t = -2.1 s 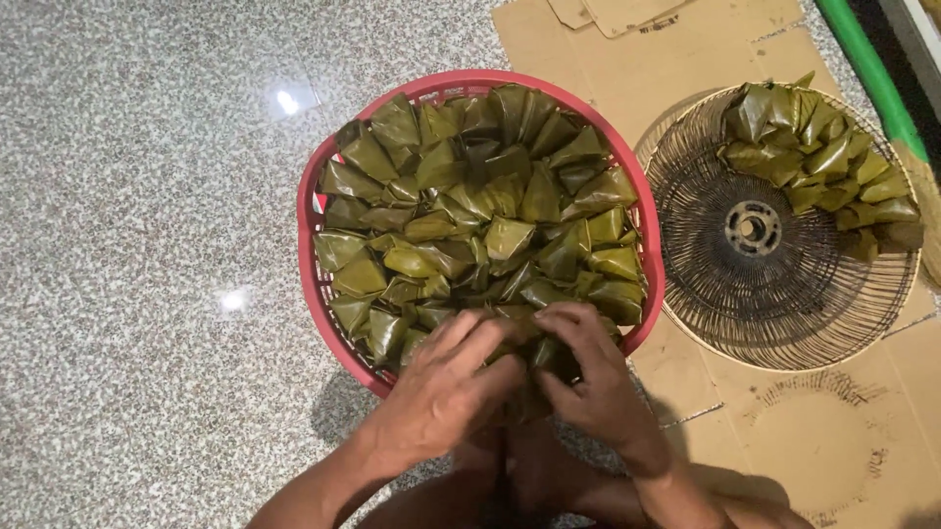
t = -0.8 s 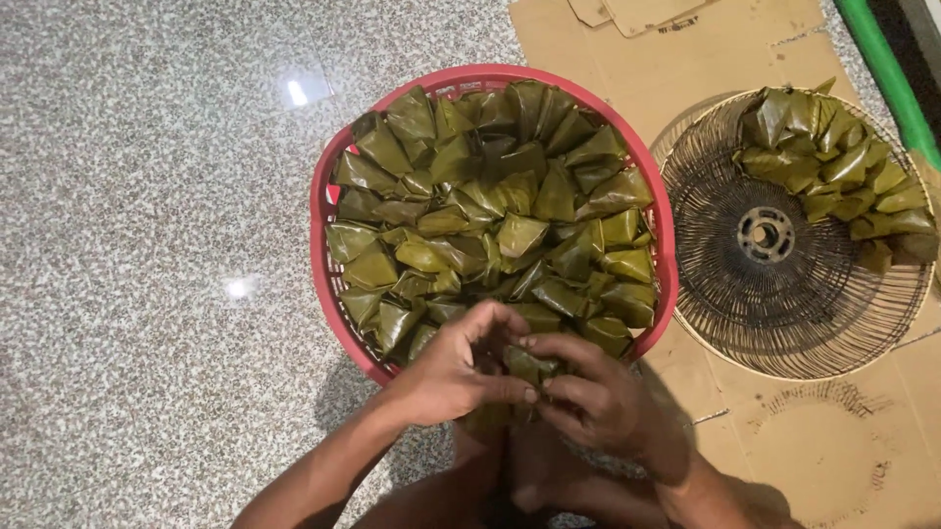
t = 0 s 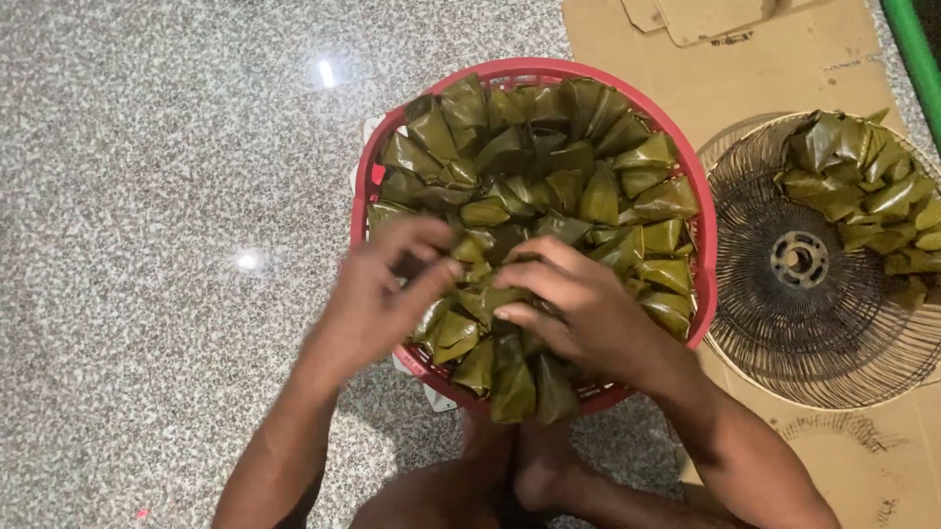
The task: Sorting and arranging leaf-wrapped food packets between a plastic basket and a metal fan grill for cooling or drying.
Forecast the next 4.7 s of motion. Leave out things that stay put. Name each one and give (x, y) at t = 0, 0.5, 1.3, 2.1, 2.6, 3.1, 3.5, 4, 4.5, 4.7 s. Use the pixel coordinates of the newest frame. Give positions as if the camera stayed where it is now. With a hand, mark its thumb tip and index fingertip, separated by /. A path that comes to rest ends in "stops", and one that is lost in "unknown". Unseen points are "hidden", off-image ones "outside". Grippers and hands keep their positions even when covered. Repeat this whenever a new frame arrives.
small green leaf packet: (482, 294) (444, 244) hidden hidden hidden hidden hidden hidden hidden hidden
dark brownish leaf packet: outside outside outside outside (740, 367) (647, 367) (631, 329) (551, 317) (530, 335) (528, 338)
left hand: (451, 275)/(454, 250) (427, 252)/(411, 226) (399, 266)/(393, 238) (441, 270)/(438, 234) (649, 419)/(673, 334) (613, 381)/(625, 340) (589, 342)/(610, 319) (528, 318)/(535, 283) (507, 309)/(507, 278) (500, 300)/(498, 269)
right hand: (504, 314)/(499, 286) (455, 271)/(453, 256) (861, 269)/(890, 267) outside (756, 388)/(744, 340) (619, 405)/(636, 343) (577, 356)/(620, 292) (567, 351)/(553, 282) (545, 348)/(526, 303) (546, 343)/(522, 313)

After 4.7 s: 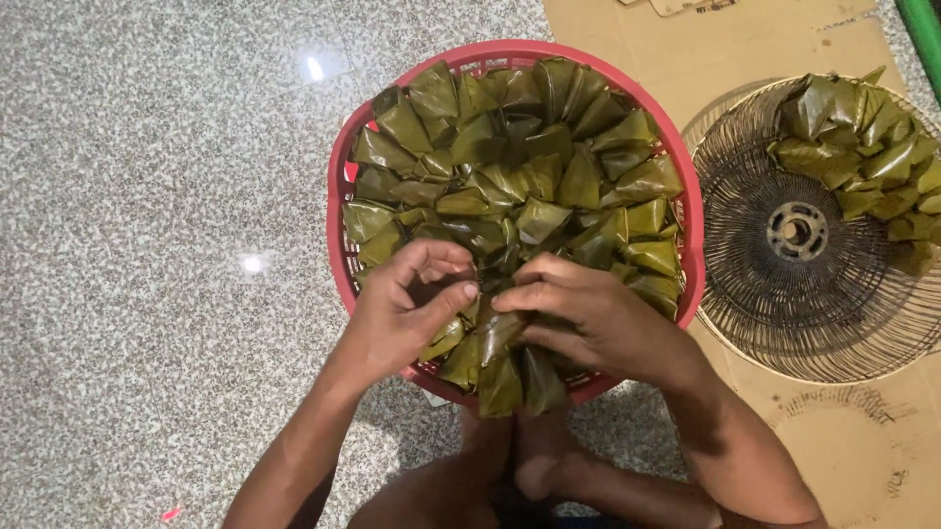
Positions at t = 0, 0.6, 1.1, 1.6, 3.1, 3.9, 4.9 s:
dark brownish leaf packet: (498, 332) (479, 348) hidden hidden hidden (471, 328) (471, 328)
olive pyramid leaf packet: (913, 257) (913, 257) (913, 257) (913, 257) (640, 351) (456, 357) (408, 355)
left hand: (472, 294)/(468, 262) (460, 285)/(455, 256) (465, 293)/(458, 264) (453, 304)/(447, 264) (613, 378)/(629, 315) (418, 373)/(429, 342) (370, 332)/(377, 307)
right hand: (521, 334)/(493, 306) (503, 332)/(490, 319) (500, 320)/(486, 312) (528, 323)/(530, 305) (693, 357)/(665, 322) (474, 384)/(452, 336) (512, 326)/(523, 295)

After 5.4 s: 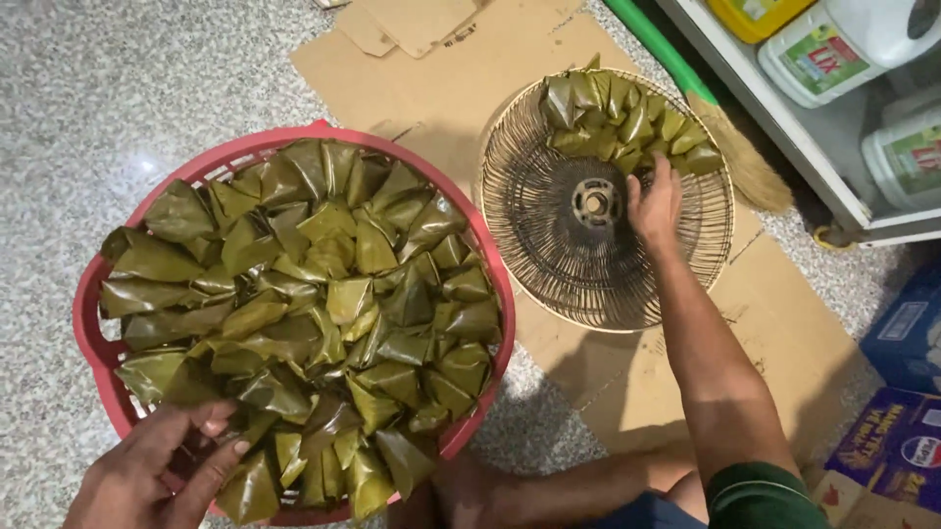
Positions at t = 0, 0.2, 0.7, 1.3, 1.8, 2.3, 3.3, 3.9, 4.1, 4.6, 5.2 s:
yellow-green leaf packet: hidden hidden hidden (639, 133) (553, 304) (379, 412) (390, 435) (382, 437) (375, 427) (349, 394) (273, 386)
left hand: (229, 461)/(220, 423) (242, 456)/(232, 429) (252, 450)/(241, 416) (256, 447)/(257, 423) (398, 452)/(400, 385) (383, 461)/(350, 429) (389, 471)/(369, 413) (359, 433)/(351, 426) (346, 433)/(346, 417) (310, 424)/(314, 407) (243, 432)/(244, 415)
right hand: (635, 180)/(655, 152) (631, 169)/(647, 151) (625, 168)/(649, 153) (638, 142)/(657, 118) (546, 331)/(585, 284) (415, 442)/(413, 371) (425, 422)/(395, 397) (411, 484)/(383, 384) (392, 467)/(378, 384) (365, 436)/(366, 354) (280, 419)/(263, 345)

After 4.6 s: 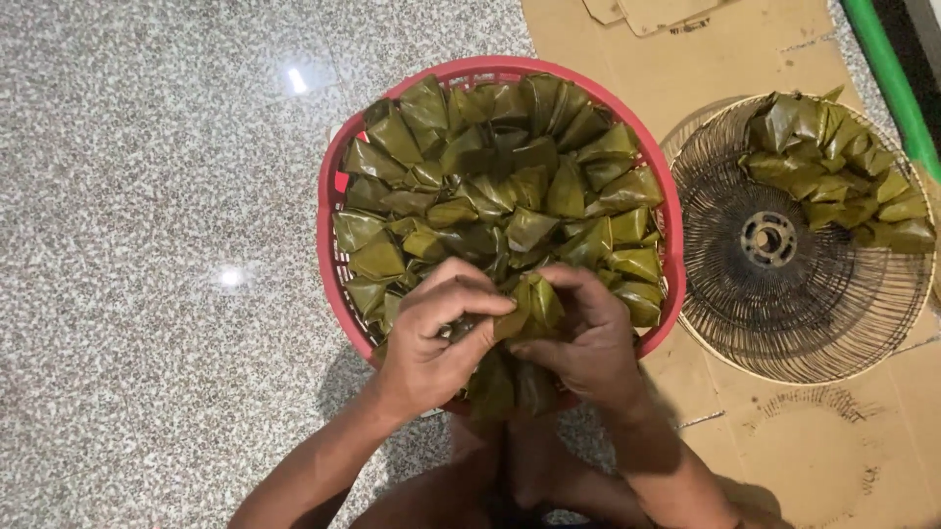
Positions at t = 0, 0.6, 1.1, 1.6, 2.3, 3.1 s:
yellow-green leaf packet: (529, 309) (495, 272) (471, 283) (462, 289) (427, 317) (421, 302)
left hand: (507, 318)/(513, 305) (459, 300)/(472, 285) (424, 295)/(455, 280) (430, 301)/(438, 270) (410, 341)/(404, 326) (401, 330)/(422, 307)
right hand: (515, 354)/(541, 282) (489, 303)/(489, 235) (486, 259)/(466, 237) (473, 326)/(459, 264) (426, 327)/(412, 302) (446, 298)/(456, 262)

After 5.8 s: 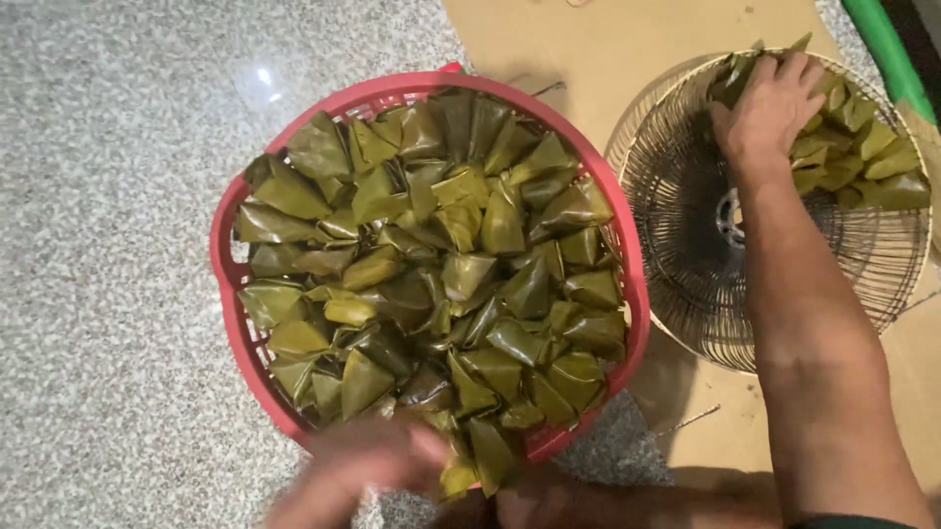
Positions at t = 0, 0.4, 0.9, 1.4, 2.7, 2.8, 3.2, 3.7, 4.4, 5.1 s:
glossy dark green leaf packet: (738, 88) (761, 113) (635, 462) (621, 495) (620, 516) (618, 515) (589, 519) (493, 452) (396, 298) (391, 265)
left hand: (405, 496)/(401, 434) (410, 433)/(388, 351) (634, 483)/(622, 365) (590, 491)/(594, 432) (563, 506)/(589, 494) (567, 503)/(586, 488) (568, 491)/(562, 458) (487, 420)/(476, 403) (408, 293)/(400, 278) (376, 289)/(364, 276)
right hand: (718, 105)/(764, 66) (728, 122)/(781, 96) (593, 463)/(665, 367) (568, 447)/(584, 410) (563, 463)/(582, 427) (557, 467)/(579, 432) (555, 473)/(591, 463) (501, 439)/(499, 361) (446, 266)/(402, 257) (493, 216)/(443, 217)

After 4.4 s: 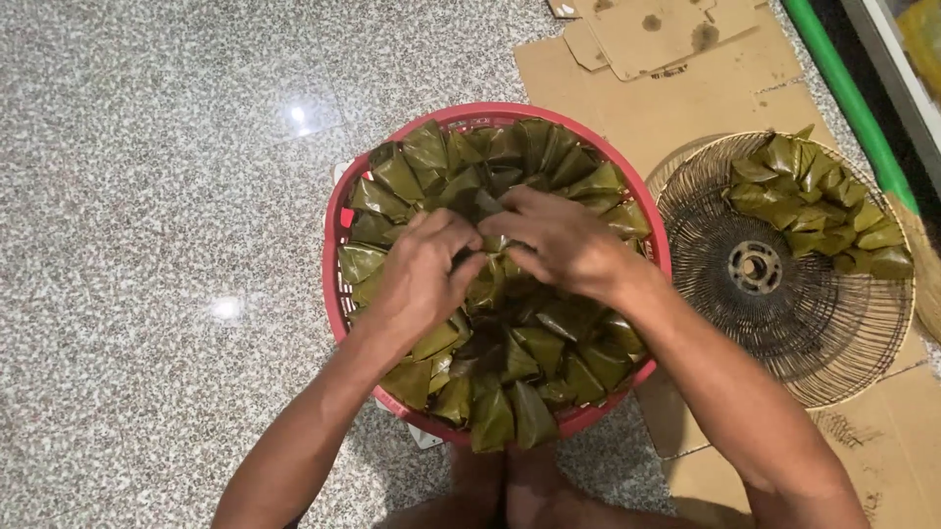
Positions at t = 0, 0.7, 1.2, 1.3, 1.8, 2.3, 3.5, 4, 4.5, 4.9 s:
glossy dark green leaf packet: (490, 250) (470, 240) hidden hidden hidden hidden hidden hidden hidden hidden
green folded leaf packet: hidden hidden hidden hidden (816, 236) (808, 261) (632, 418) (621, 377) (509, 164) (476, 123)
left hand: (480, 264)/(476, 251) (455, 257)/(445, 247) (447, 265)/(436, 246) (435, 276)/(424, 253) (448, 296)/(436, 277) (467, 303)/(459, 288) (631, 402)/(647, 392) (617, 409)/(625, 372) (492, 180)/(495, 156) (462, 125)/(466, 115)
right hand: (515, 245)/(484, 231) (542, 225)/(499, 221) (524, 246)/(515, 229) (612, 236)/(619, 212) (788, 246)/(817, 232) (820, 277)/(831, 278) (615, 435)/(637, 399) (614, 405)/(622, 354) (505, 175)/(514, 154) (484, 112)/(492, 110)

